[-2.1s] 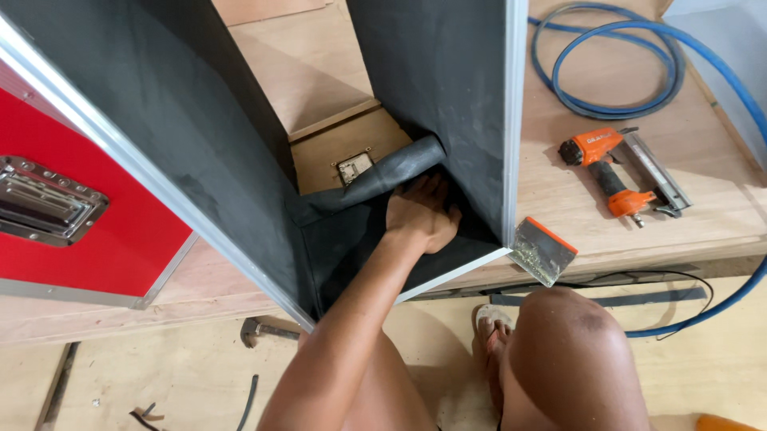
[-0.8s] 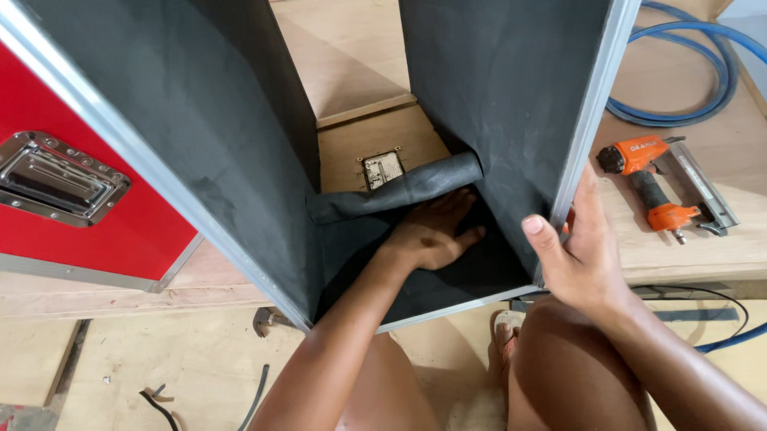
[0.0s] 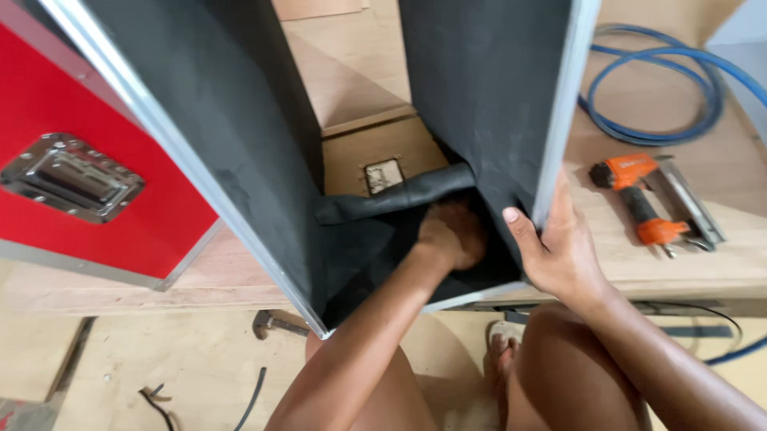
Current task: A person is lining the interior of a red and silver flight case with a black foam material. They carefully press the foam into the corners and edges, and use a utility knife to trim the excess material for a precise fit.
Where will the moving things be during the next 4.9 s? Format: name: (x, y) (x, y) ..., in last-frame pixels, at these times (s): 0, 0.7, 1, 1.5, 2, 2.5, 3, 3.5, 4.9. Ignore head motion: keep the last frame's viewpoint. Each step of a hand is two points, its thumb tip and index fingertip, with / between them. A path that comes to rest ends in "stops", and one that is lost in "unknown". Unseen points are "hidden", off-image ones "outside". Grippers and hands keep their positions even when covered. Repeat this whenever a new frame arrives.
red flight case shell with silver trim and black lining: (378, 168) (370, 166) (363, 161) (374, 166) (371, 167) (382, 168) (388, 163) (373, 160) (354, 150)
black foam sheet: (401, 239) (394, 243) (384, 234) (401, 236) (404, 236) (409, 233) (405, 231) (405, 229) (394, 205)
left hand: (494, 232)/(471, 232) (289, 319)/(257, 292) (307, 297)/(275, 270) (315, 296)/(281, 272) (309, 296)/(278, 271) (312, 296)/(279, 273) (320, 297)/(287, 274) (320, 299)/(280, 282) (317, 290)/(295, 277)
right hand: (509, 210)/(549, 149) (393, 333)/(365, 279) (367, 352)/(338, 281) (344, 292)/(338, 239) (340, 269)/(317, 246) (325, 258)/(316, 230) (361, 275)/(359, 246) (357, 156)/(358, 134) (321, 249)/(323, 215)

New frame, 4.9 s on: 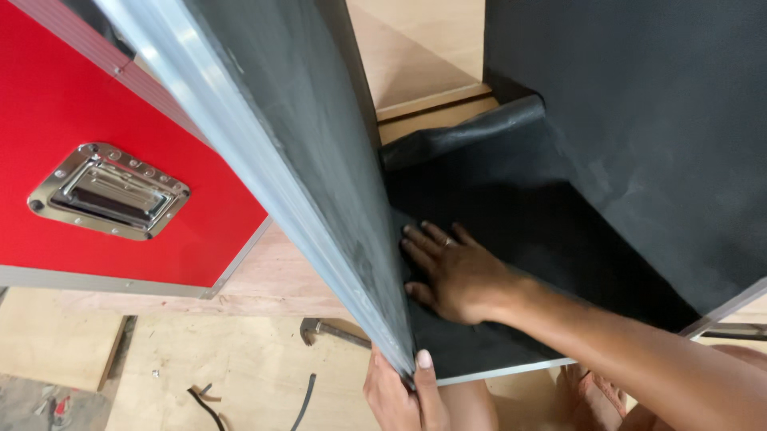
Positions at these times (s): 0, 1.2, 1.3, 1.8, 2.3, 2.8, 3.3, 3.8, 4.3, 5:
red flight case shell with silver trim and black lining: (467, 174) (480, 172) (477, 172) (466, 148) (471, 143) (478, 147) (476, 151) (480, 155) (477, 164) (476, 167)
black foam sheet: (497, 233) (503, 230) (508, 231) (510, 239) (497, 233) (488, 228) (509, 241) (487, 230) (483, 228) (491, 233)
left hand: (423, 356)/(387, 329) (424, 354)/(404, 352) (419, 353)/(409, 348) (603, 312)/(576, 256) (574, 208)/(554, 172) (554, 188)/(545, 154) (620, 339)/(626, 293) (517, 199)/(487, 173) (472, 195)/(422, 185) (497, 339)/(421, 317)
right hand: (407, 285)/(403, 238) (436, 325)/(452, 316) (447, 356)/(456, 345) outside (661, 302)/outside (647, 298)/outside (654, 304)/outside (658, 307)/outside (659, 311)/outside (663, 326)/outside

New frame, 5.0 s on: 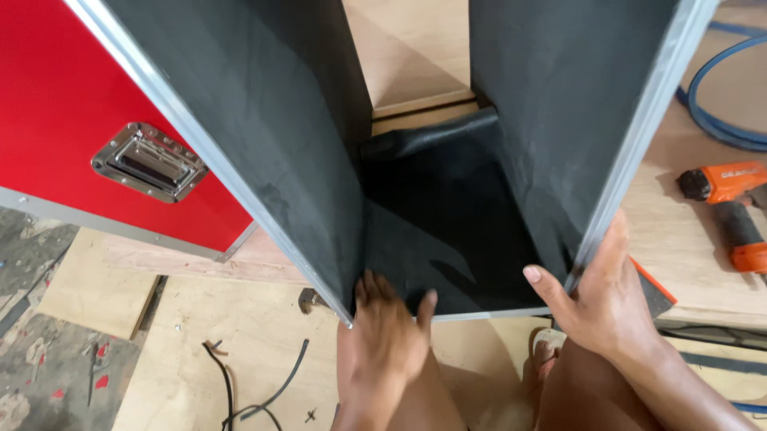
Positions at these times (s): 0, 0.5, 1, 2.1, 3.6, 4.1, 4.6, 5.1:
red flight case shell with silver trim and black lining: (419, 150) (420, 159) (428, 164) (426, 162) (311, 116) (314, 114) (395, 105) (529, 55)
black foam sheet: (443, 210) (443, 213) (444, 213) (444, 215) (376, 257) stops
left hand: (434, 294)/(377, 274) (465, 316)/(403, 274) (468, 337)/(416, 281) (495, 339)/(471, 299) (525, 227)/(515, 221) unknown
right hand: (535, 273)/(615, 201) (527, 267)/(622, 197) (532, 266)/(625, 197) (557, 248)/(575, 206) (553, 275)/(526, 224) (649, 22)/(607, 52) outside (694, 363)/outside

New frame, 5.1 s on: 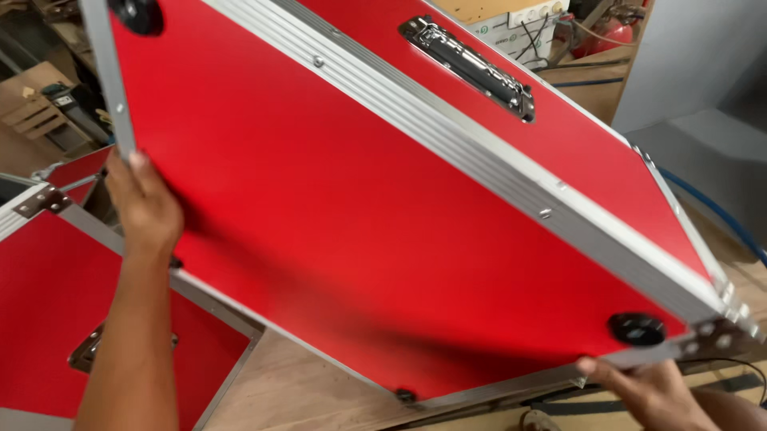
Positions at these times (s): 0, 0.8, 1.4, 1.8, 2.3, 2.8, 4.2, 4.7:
red flight case shell with silver trim and black lining: (401, 204) (300, 187) (309, 208) (340, 268) (374, 288) (383, 291) (389, 308) (389, 308)
black foam sheet: (326, 348) (326, 348) (326, 348) (326, 348) (326, 348) (397, 298) (412, 348) (425, 352)
left hand: (132, 158)/(119, 145) (348, 297)/(300, 272) (329, 335)/(301, 324) (290, 335)/(252, 376) (226, 251)/(165, 225) (425, 348)/(409, 276) outside (430, 303)/(429, 299)
right hand: (581, 372)/(631, 375) (295, 239)/(311, 235) (404, 233)/(423, 241) (452, 240)/(506, 262) (466, 176)/(539, 213) (483, 216)/(521, 226) (522, 388)/(530, 407) (535, 422)/(526, 419)

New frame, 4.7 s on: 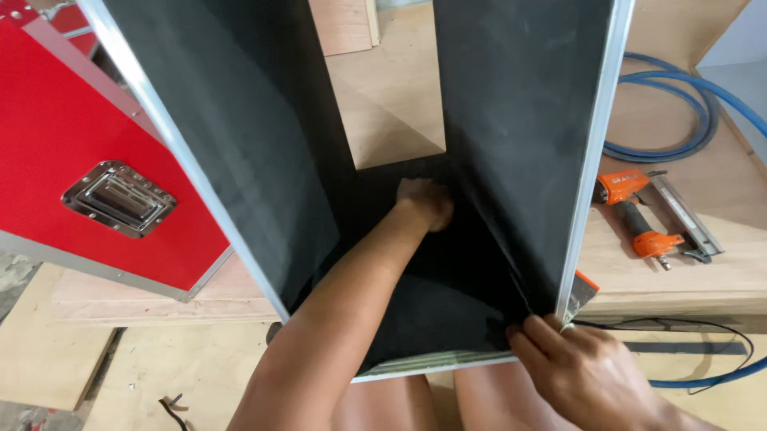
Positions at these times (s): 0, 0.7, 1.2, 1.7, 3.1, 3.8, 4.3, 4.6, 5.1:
left hand: (442, 211)/(442, 208) (477, 234)/(483, 221) (498, 281)/(509, 269) (464, 306)/(435, 279) (327, 368)/(337, 379) (324, 377)/(342, 384) (386, 336)/(396, 333) (380, 342)/(382, 340) (371, 354)/(389, 351)
right hand: (527, 342)/(517, 338) (548, 332)/(530, 319) (557, 361)/(530, 340) (541, 333)/(551, 323) (352, 270)/(341, 251) (358, 313)/(340, 304) (363, 283)/(347, 285) (372, 287)/(349, 293) (372, 279)/(343, 287)

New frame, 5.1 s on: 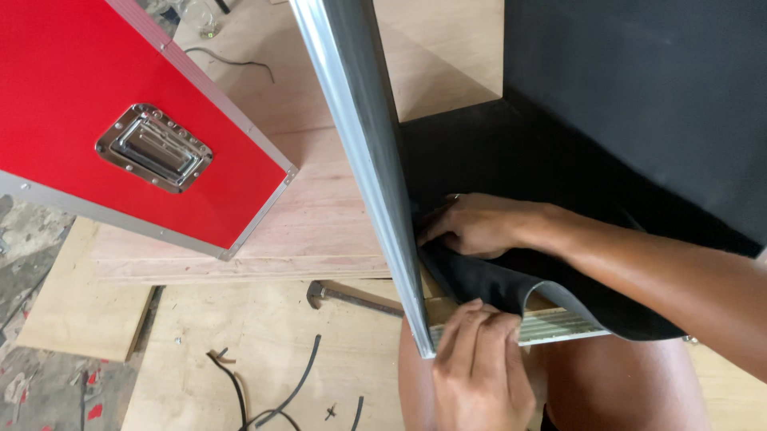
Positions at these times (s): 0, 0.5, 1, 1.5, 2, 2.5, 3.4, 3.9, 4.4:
black foam sheet: (515, 215) (516, 221) (506, 210) (511, 230) (512, 209) (514, 211) (500, 240) (505, 237) (495, 246)
left hand: (504, 329)/(517, 323) (469, 346)/(483, 348) (424, 283)/(437, 284) (442, 354)/(451, 351) (451, 285)/(463, 287) (468, 230)/(472, 245) (439, 363)/(445, 372) (438, 358)/(446, 371) (426, 372)/(436, 370)
right hand: (447, 239)/(413, 248) (450, 260)/(419, 270) (451, 263)/(478, 290) (425, 267)/(431, 271) (442, 249)/(450, 262) (433, 263)/(423, 258) (424, 321)/(408, 271) (440, 291)/(411, 299) (430, 247)/(402, 249)

